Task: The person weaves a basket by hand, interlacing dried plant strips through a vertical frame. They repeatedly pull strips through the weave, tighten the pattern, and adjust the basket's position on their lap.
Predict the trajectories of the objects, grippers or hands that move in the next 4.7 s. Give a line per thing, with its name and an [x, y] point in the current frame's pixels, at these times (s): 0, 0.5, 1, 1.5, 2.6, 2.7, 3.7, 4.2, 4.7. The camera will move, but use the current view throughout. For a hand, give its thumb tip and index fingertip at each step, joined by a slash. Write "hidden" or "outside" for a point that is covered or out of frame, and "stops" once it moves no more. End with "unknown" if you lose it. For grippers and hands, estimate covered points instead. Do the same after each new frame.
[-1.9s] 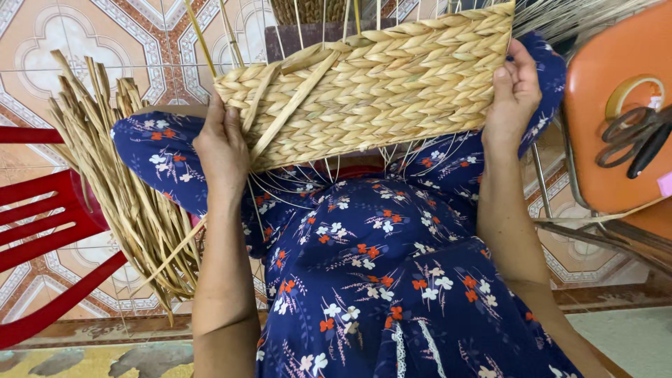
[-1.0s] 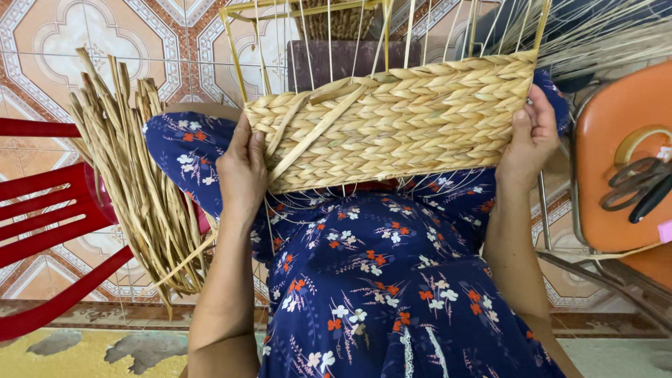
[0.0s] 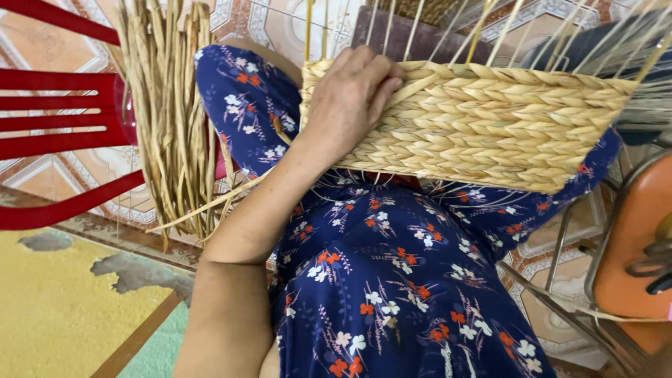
long dried plant strip: [247, 187] [238, 188] [242, 143] hidden [244, 63] [246, 73] [222, 98] [222, 98] [221, 172]
short dried plant strip: [281, 131] [279, 132] [290, 106] [422, 46] [330, 183] [328, 180] [420, 19] [301, 27] [278, 74]
left hand: [399, 81]/[394, 76] [402, 101]/[400, 64] [390, 76]/[402, 56] [406, 41]/[392, 31] [393, 69]/[392, 52] [383, 68]/[381, 60] [399, 40]/[415, 37] [376, 64]/[361, 43] [369, 94]/[386, 51]
right hand: [493, 71]/[497, 41] [511, 74]/[518, 48] [473, 74]/[474, 46] [428, 53]/[435, 48] [423, 63]/[423, 54] [426, 55]/[428, 47] [423, 53]/[429, 44] [414, 61]/[408, 56] [430, 34]/[427, 25]

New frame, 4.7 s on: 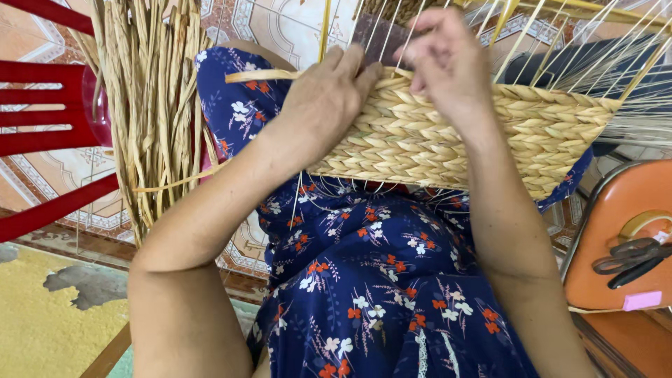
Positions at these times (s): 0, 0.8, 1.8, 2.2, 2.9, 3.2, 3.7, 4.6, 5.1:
long dried plant strip: [205, 174] [398, 22] [189, 84] [149, 46] [180, 126] [180, 146] [139, 70] [326, 92] [166, 98]
short dried plant strip: [268, 75] [259, 54] [246, 75] [257, 67] [280, 51] [315, 72] [330, 71] [263, 31] [295, 28]
left hand: [360, 100]/[379, 59] [383, 44]/[386, 47] [334, 82]/[337, 67] [362, 55]/[332, 44] [342, 66]/[334, 73] [294, 66]/[284, 56] [311, 73]/[302, 63] [326, 67]/[311, 26] [317, 106]/[307, 70]
right hand: [418, 46]/[416, 37] [396, 56]/[399, 49] [401, 40]/[399, 38] [371, 59]/[372, 58] [370, 63]/[363, 65] [373, 57]/[373, 50] [353, 72]/[353, 61] [352, 58]/[342, 58] [365, 32]/[364, 24]

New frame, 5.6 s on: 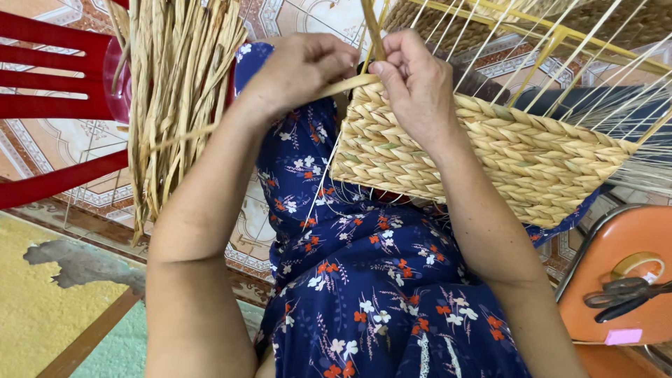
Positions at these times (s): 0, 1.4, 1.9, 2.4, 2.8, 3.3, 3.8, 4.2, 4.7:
long dried plant strip: [215, 128] [270, 158] stops
short dried plant strip: [373, 29] [327, 45] stops
thin pale string: hidden hidden hidden [652, 156] outside [563, 189] [437, 243] [444, 237] [437, 230]
left hand: [345, 54]/[352, 57] [314, 41]/[326, 35] [296, 93]/[305, 100] [398, 144]/[399, 139] [447, 169]/[451, 155] [509, 196]/[522, 185] [414, 138]/[430, 132] [459, 146]/[475, 136] [470, 168]/[491, 141]
right hand: [377, 62]/[380, 57] [439, 62]/[434, 37] outside [654, 138]/[658, 134] outside [536, 216]/[525, 200] [487, 182]/[477, 170] [456, 173]/[450, 163] [469, 171]/[464, 159]

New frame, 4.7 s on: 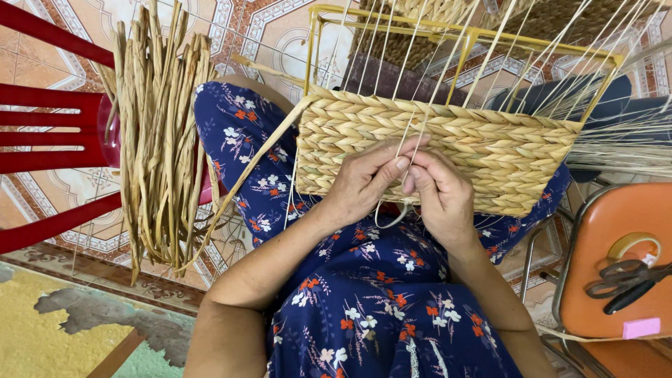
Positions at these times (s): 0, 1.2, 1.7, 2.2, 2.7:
long dried plant strip: [239, 181] [239, 181] [239, 181] [226, 140] [169, 184]
thin pale string: [388, 225] [356, 167] [371, 135] [333, 145] [300, 153]
left hand: [405, 161]/[422, 135] [305, 124]/[330, 121] [307, 129]/[318, 106] [288, 131]/[281, 107] [297, 113]/[286, 104]
right hand: [413, 166]/[406, 155] [394, 158]/[390, 157] [444, 125]/[439, 126] [443, 20]/[445, 13] [304, 80]/[303, 80]

